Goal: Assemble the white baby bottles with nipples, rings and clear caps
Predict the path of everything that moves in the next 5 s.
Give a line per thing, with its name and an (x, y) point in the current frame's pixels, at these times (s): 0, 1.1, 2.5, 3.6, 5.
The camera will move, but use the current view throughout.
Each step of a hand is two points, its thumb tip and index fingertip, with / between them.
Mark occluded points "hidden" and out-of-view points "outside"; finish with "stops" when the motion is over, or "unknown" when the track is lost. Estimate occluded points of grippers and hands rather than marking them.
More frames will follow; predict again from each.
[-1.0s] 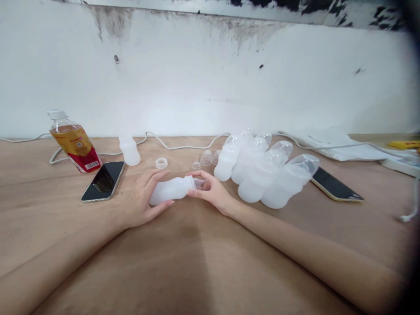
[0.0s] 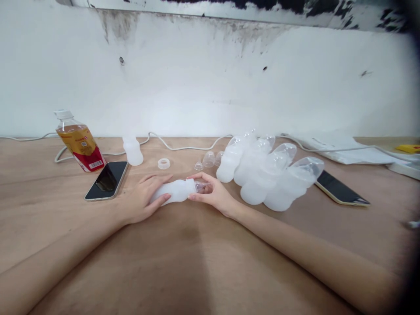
white baby bottle: (172, 192) (165, 177) (165, 177) (160, 177) (170, 187)
clear nipple with screw ring: (196, 186) (179, 164) (179, 162) (180, 163) (192, 173)
clear bottle cap: (219, 158) (219, 158) hidden (197, 169) (201, 170)
left hand: (169, 195)/(175, 177) (166, 184)/(158, 175) (166, 185)/(158, 173) (164, 182)/(160, 170) (175, 196)/(172, 176)
right hand: (189, 198)/(188, 181) (186, 188)/(189, 157) unknown

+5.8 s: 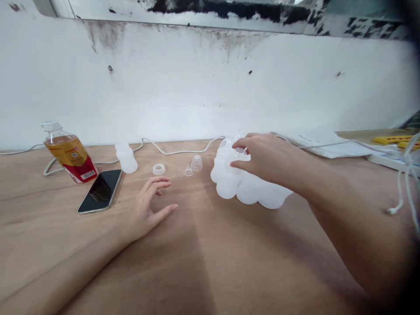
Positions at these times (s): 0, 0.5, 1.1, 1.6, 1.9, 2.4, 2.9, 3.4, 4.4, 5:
white screw ring: (159, 169) (159, 169) (159, 169) (159, 169) (159, 168) (165, 201) (164, 191) (166, 193) (170, 197) (176, 199)
clear silicone nipple: (188, 171) (188, 171) (188, 171) (188, 171) (187, 170) (180, 174) (180, 189) (181, 190) (174, 195) (176, 197)
left hand: (174, 203)/(174, 188) (174, 222)/(180, 193) unknown
right hand: (229, 161)/(235, 156) (192, 200)/(177, 178) unknown

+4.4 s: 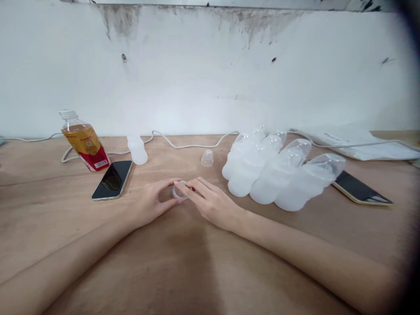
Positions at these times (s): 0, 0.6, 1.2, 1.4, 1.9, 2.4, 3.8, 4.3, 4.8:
white screw ring: (180, 191) (187, 193) (186, 191) (186, 193) (187, 198) (186, 199) (187, 193) (187, 191) (184, 189)
clear silicone nipple: (185, 188) (186, 191) (186, 197) (186, 199) (187, 190) (186, 191) (189, 197) (188, 196) (185, 191)
left hand: (181, 200)/(183, 181) (185, 196)/(187, 187) (182, 193)/(181, 194) (181, 195)/(181, 196) (181, 199)/(180, 197) (179, 199)/(179, 200) (191, 196)/(182, 197) (186, 190)/(183, 193) (179, 190)/(178, 183)
right hand: (194, 196)/(173, 186) (191, 189)/(187, 190) (191, 193)/(188, 192) (192, 194)/(191, 196) (194, 201)/(187, 191) (193, 201)/(188, 194) (192, 191)/(191, 193) (191, 190)/(192, 191) (187, 187)/(181, 182)

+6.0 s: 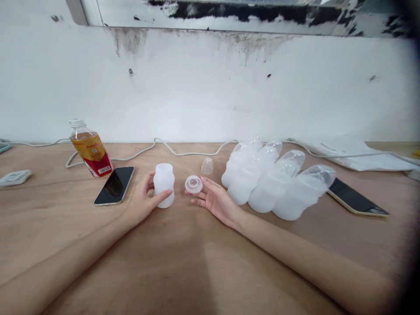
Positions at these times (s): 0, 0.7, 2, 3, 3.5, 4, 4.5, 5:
white baby bottle: (164, 186) (173, 196) (174, 198) stops
white screw ring: (194, 185) (192, 187) (193, 191) (193, 195) stops
clear silicone nipple: (194, 183) (199, 184) (202, 190) (202, 194) stops
left hand: (171, 189)/(164, 175) (179, 204)/(176, 193) (178, 209)/(175, 192) (177, 210)/(175, 192) (178, 211)/(175, 192) (176, 208)/(179, 192) (180, 212)/(177, 193) (180, 213)/(178, 194)
right hand: (200, 178)/(196, 179) (196, 194)/(194, 179) (192, 208)/(187, 182) (192, 209)/(189, 189) (193, 206)/(188, 186) (192, 191)/(192, 195) (198, 187)/(193, 198) (191, 205)/(188, 191)

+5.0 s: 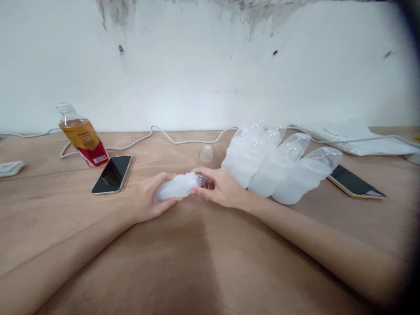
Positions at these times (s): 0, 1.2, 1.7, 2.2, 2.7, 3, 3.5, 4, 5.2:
white baby bottle: (173, 188) (164, 175) (163, 176) (164, 176) (166, 181) (168, 184) (169, 185) (170, 185) (223, 165)
white screw ring: (193, 181) (175, 154) (176, 156) (178, 157) (185, 166) (189, 174) (189, 175) (188, 176) (227, 148)
clear silicone nipple: (201, 179) (180, 145) (182, 149) (184, 151) (191, 161) (197, 167) (198, 171) (199, 172) (229, 139)
clear bottle cap: (206, 153) (190, 164) (196, 170) (196, 169) (205, 159) (202, 165) (201, 171) (201, 172) (229, 138)
left hand: (180, 200)/(177, 181) (164, 171)/(171, 166) (160, 166)/(168, 167) (162, 168)/(170, 166) (166, 173)/(173, 167) (172, 181)/(176, 173) (173, 183)/(176, 174) (175, 183)/(178, 175) (227, 174)/(225, 156)
right hand: (191, 191)/(188, 178) (192, 167)/(191, 160) (204, 166)/(199, 169) (204, 163)/(199, 167) (207, 162)/(208, 153) (202, 173)/(199, 155) (198, 180)/(194, 162) (196, 181)/(192, 165) (175, 249)/(159, 243)

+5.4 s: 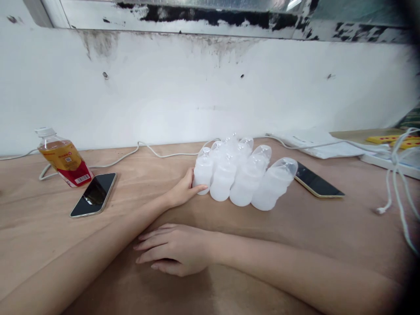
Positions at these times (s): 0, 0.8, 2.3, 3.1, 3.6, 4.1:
white baby bottle: (203, 178) (202, 178) (202, 178) (193, 174) (151, 222) (140, 211)
white screw ring: (205, 162) (205, 161) (205, 161) (198, 161) (156, 215) (149, 204)
clear silicone nipple: (205, 153) (207, 154) (207, 154) (201, 153) (164, 212) (157, 197)
clear bottle cap: (205, 153) (207, 154) (207, 154) (201, 153) (164, 212) (157, 197)
left hand: (207, 186)/(205, 169) (157, 219)/(163, 196) (148, 247)/(160, 212) (199, 181)/(190, 172) (161, 229)/(162, 200) (161, 222)/(162, 199)
right hand: (154, 268)/(137, 264) (184, 241)/(169, 220) unknown

